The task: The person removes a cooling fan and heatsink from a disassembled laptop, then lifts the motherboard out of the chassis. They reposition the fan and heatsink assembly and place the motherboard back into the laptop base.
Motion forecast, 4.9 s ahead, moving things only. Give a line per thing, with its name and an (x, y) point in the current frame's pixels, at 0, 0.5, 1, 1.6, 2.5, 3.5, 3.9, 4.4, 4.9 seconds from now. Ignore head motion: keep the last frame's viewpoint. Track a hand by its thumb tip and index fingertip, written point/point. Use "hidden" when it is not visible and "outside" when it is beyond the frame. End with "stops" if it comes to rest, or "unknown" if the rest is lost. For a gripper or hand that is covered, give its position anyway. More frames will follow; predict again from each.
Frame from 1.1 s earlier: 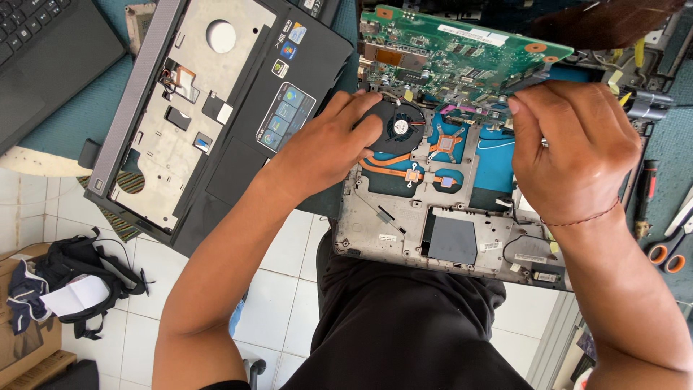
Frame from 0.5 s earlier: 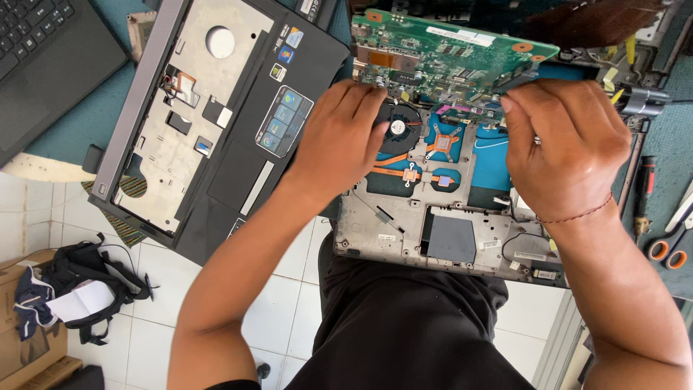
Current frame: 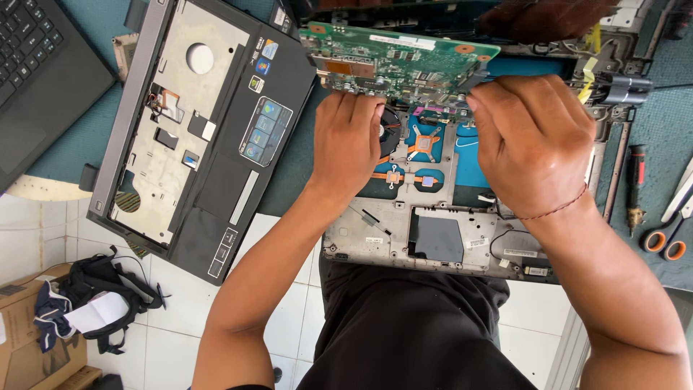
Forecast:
green laptop motherboard: (398, 65) (391, 69) (393, 67) (392, 67) (392, 65) (398, 65) (403, 79) (407, 80) (408, 91)
left hand: (375, 109)/(378, 109) (379, 112)/(373, 104) (395, 176)/(390, 112) (382, 161)/(389, 114) (382, 159)/(388, 119) (346, 148)/(342, 114) (330, 124)/(336, 119) (331, 107)/(336, 114) (332, 102)/(330, 115)
right hand: (473, 90)/(477, 91) (472, 93)/(476, 92) (475, 90)/(477, 91) (473, 91)/(476, 89) (476, 87)/(478, 89) (475, 91)/(481, 90) (474, 100)/(480, 104) (474, 101)/(479, 108) (472, 108)/(478, 116)

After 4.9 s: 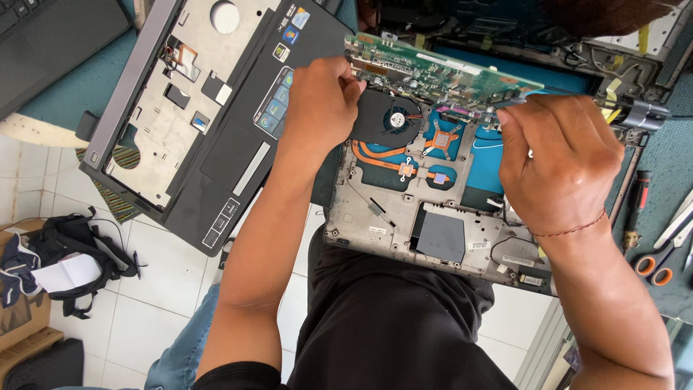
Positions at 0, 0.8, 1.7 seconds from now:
green laptop motherboard: (442, 78) (425, 101) (423, 183)
left hand: (355, 82)/(351, 95) (352, 89)/(355, 80) (352, 160)/(344, 140)
right hand: (505, 104)/(508, 113) (500, 125)/(503, 136) (445, 196)/(442, 203)

